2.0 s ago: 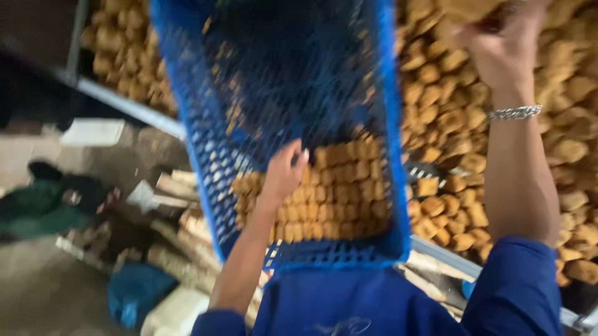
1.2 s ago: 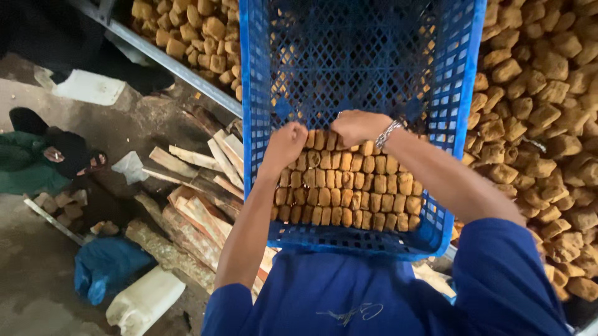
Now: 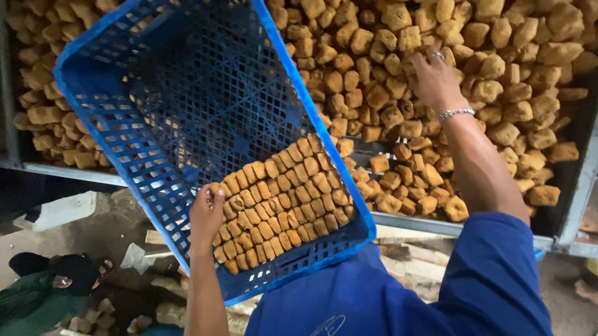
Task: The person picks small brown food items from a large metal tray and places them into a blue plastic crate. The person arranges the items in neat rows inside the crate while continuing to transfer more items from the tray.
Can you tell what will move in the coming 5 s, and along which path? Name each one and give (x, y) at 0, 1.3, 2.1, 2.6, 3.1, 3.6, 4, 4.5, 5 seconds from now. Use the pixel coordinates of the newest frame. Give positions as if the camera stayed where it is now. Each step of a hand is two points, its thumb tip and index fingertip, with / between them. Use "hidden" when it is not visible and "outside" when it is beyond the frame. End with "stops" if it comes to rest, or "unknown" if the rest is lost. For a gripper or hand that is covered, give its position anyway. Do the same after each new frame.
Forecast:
blue plastic crate: (215, 145) (231, 149) (218, 133) (218, 133) (228, 134) (227, 134) (231, 141) (247, 139) (242, 143)
handful of fried tofu cubes: (422, 61) (201, 166) hidden hidden hidden hidden hidden hidden hidden
handful of fried tofu cubes: hidden hidden (548, 84) (577, 82) (581, 119) (591, 159) (525, 143) (530, 132) (487, 95)
left hand: (220, 195)/(210, 189) (165, 204)/(152, 201) (174, 201)/(142, 200) (172, 207)/(141, 206) (177, 208)/(147, 205) (178, 208)/(144, 205) (180, 207)/(153, 207) (264, 184)/(255, 173) (277, 182)/(272, 171)
right hand: (418, 79)/(413, 61) (217, 194)/(207, 176) (562, 88)/(569, 79) (562, 96)/(589, 73) (573, 137)/outside (583, 167)/outside (516, 152)/(546, 145) (496, 143)/(552, 129) (472, 104)/(512, 88)

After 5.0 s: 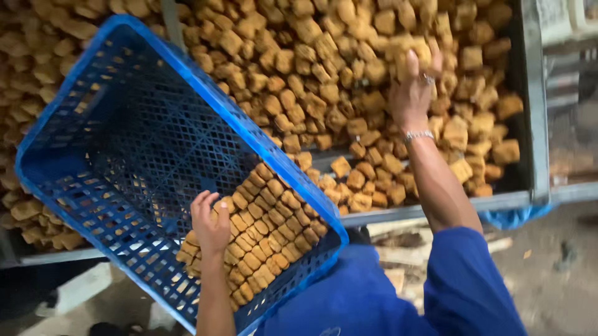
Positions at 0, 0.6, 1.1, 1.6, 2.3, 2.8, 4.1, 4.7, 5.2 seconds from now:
blue plastic crate: (178, 173) (165, 185) (187, 180) (177, 184) (179, 161) (172, 164) (175, 161) (172, 162) (179, 159)
handful of fried tofu cubes: (411, 54) (320, 68) (237, 161) (236, 173) (244, 156) stops
handful of fried tofu cubes: hidden hidden hidden hidden (458, 158) (419, 146) (491, 117) (505, 104) (388, 92)
left hand: (224, 199)/(217, 190) (202, 193)/(198, 185) (206, 168)/(215, 171) (217, 182)/(216, 171) (220, 167)/(212, 162) (224, 168)/(213, 161) (223, 172)/(211, 165) (224, 175)/(212, 167) (219, 172)/(213, 163)
right hand: (398, 68)/(421, 43) (298, 109)/(313, 71) (234, 164)/(216, 163) (219, 188)/(229, 171) (453, 153)/(457, 149) (415, 150)/(416, 144) (475, 121)/(506, 112) (471, 117)/(509, 97) (394, 116)/(397, 84)

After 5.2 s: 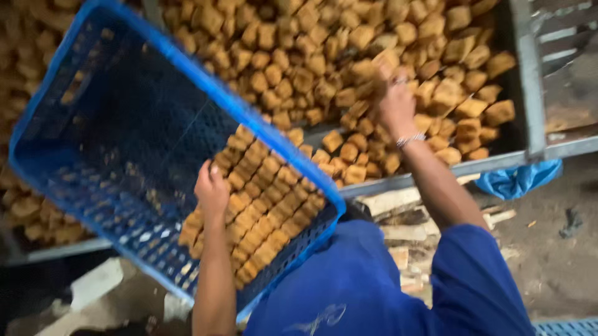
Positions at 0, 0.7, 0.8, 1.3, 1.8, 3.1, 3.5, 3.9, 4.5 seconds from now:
blue plastic crate: (173, 159) (203, 170) (204, 173) (222, 165) (184, 176) (200, 167) (178, 168) (179, 165) (191, 174)
handful of fried tofu cubes: (376, 69) (167, 174) (178, 194) (202, 195) hidden hidden hidden hidden hidden
handful of fried tofu cubes: hidden hidden hidden hidden hidden (402, 128) (409, 123) (393, 108) (255, 111)
left hand: (214, 167)/(207, 160) (160, 208)/(152, 199) (163, 208)/(158, 202) (189, 204)/(180, 196) (189, 206)/(187, 196) (190, 207)/(181, 201) (186, 206)/(178, 200) (183, 208)/(166, 204) (147, 259)/(141, 254)
right hand: (384, 94)/(384, 60) (201, 181)/(171, 168) (205, 187)/(183, 176) (209, 186)/(202, 174) (185, 219)/(174, 219) (401, 134)/(412, 121) (406, 130)/(423, 117) (391, 110)/(407, 102) (272, 122)/(278, 101)

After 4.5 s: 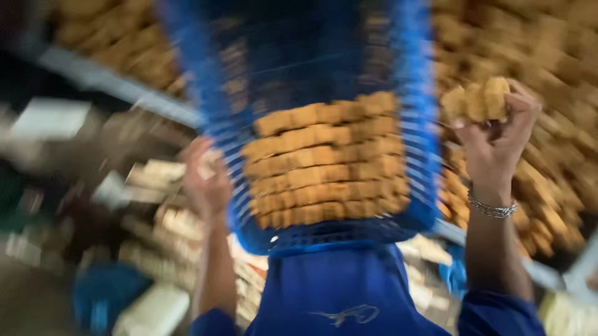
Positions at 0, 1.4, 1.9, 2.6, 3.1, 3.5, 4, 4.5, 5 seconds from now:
blue plastic crate: (313, 103) (291, 88) (331, 62) (326, 65) (324, 62) (320, 58) (312, 56) (303, 55) (300, 70)
handful of fried tofu cubes: (477, 101) (255, 125) (248, 116) stops
handful of fried tofu cubes: hidden hidden (532, 192) (553, 215) (548, 197) (496, 183) (492, 164) (528, 105) (514, 97)
left hand: (217, 151)/(210, 141) (309, 123)/(302, 112) (355, 110)/(346, 83) (373, 117)/(371, 96) (368, 121)/(364, 99) (368, 123)/(365, 101) (364, 126)/(362, 104) (365, 121)/(363, 100) (383, 92)/(377, 88)
right hand: (455, 117)/(486, 106) (335, 130)/(327, 102) (528, 196)/(544, 188) (551, 215)/(577, 219) (550, 205)/(560, 204) (502, 185)/(514, 182) (478, 176)/(511, 163) (505, 122)/(555, 112) (492, 110)/(535, 93)

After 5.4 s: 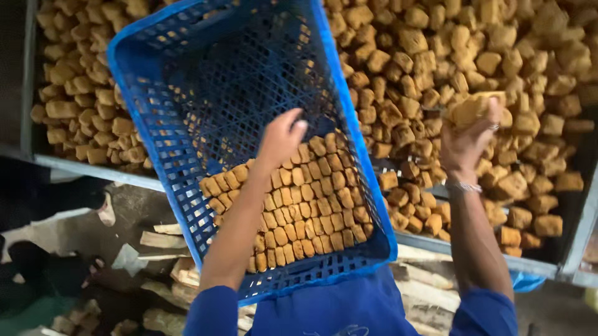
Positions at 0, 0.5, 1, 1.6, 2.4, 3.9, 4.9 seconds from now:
blue plastic crate: (257, 140) (249, 149) (252, 136) (252, 127) (251, 126) stops
handful of fried tofu cubes: (475, 110) (296, 137) (320, 127) stops
handful of fried tofu cubes: hidden hidden hidden hidden (504, 100) (474, 112) (453, 105)
left hand: (303, 121)/(301, 110) (277, 117)/(275, 118) (286, 131)/(283, 127) (294, 132)/(287, 127) (291, 134)/(284, 128) stops
right hand: (444, 116)/(486, 94) (301, 134)/(292, 126) (317, 114)/(309, 108) (446, 184)/(454, 168) (489, 110)/(508, 99) (465, 128)/(476, 106) (446, 126)/(441, 109)

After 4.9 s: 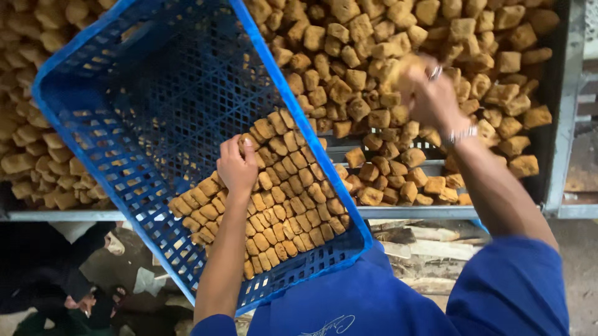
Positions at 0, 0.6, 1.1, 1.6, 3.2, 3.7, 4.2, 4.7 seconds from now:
blue plastic crate: (201, 140) (209, 141) (215, 149) (223, 146) (236, 144) (220, 125) (213, 124) (248, 135)
handful of fried tofu cubes: (404, 73) (359, 76) (332, 64) (355, 44) (227, 147) stops
handful of fried tofu cubes: hidden hidden hidden hidden hidden outside outside (357, 64)
left hand: (247, 139)/(239, 133) (241, 143)/(237, 133) (244, 146)/(235, 132) (207, 162)/(199, 150) (209, 167)/(204, 163) (199, 165)/(187, 161) (195, 182)/(187, 177) (205, 197)/(195, 188)
right hand: (402, 95)/(392, 79) (352, 102)/(351, 84) (339, 92)/(325, 71) (350, 65)/(388, 31) (321, 63)/(312, 55) (487, 25)/(494, 2) outside unknown

